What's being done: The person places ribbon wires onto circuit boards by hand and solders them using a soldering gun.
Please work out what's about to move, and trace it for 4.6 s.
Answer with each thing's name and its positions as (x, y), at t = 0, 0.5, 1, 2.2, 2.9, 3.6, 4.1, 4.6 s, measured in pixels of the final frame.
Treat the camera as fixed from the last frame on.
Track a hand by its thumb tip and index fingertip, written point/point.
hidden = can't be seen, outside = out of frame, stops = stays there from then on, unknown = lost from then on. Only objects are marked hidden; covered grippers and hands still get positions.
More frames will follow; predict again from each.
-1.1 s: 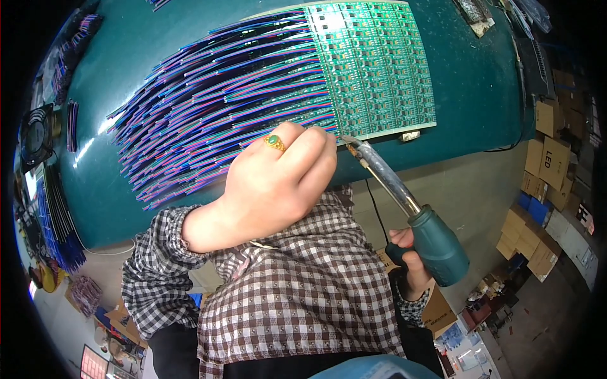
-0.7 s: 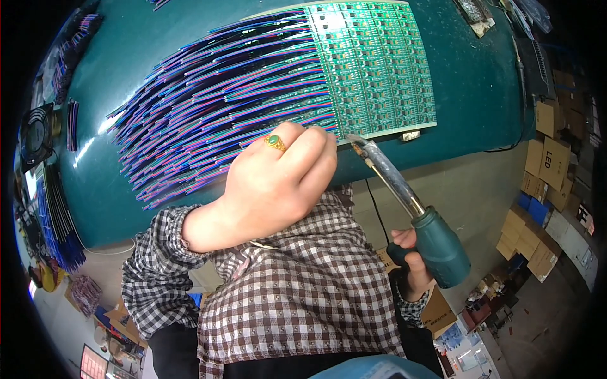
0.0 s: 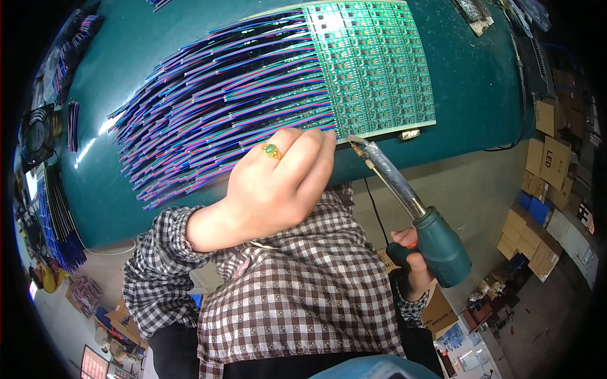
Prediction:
teal soldering gun: (432, 229) (429, 229) (425, 228) (491, 70) (483, 75) (482, 61) (481, 67) (487, 77)
left hand: (307, 162)/(330, 133) (310, 163)/(328, 132) (307, 163)/(328, 132) (272, 170)/(289, 147) outside outside outside (280, 2)/outside
right hand: (399, 259)/(409, 229) (395, 261)/(407, 230) (390, 259)/(407, 226) (506, 74)/(476, 57) (494, 71)/(465, 62) (487, 51)/(460, 41) (485, 60)/(459, 50) (497, 84)/(466, 75)

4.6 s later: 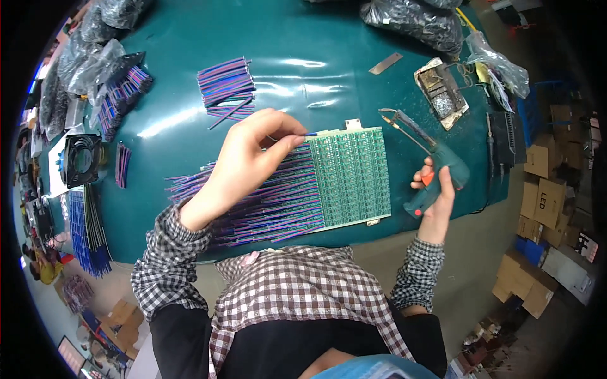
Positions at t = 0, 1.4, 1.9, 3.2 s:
teal soldering gun: (443, 161) (412, 213) (401, 218) (401, 218)
left hand: (298, 142)/(300, 134) (312, 164)/(323, 146) stops
right hand: (449, 167)/(428, 160) (389, 237)/(396, 216) (366, 242)/(389, 219) (368, 239)/(389, 214)

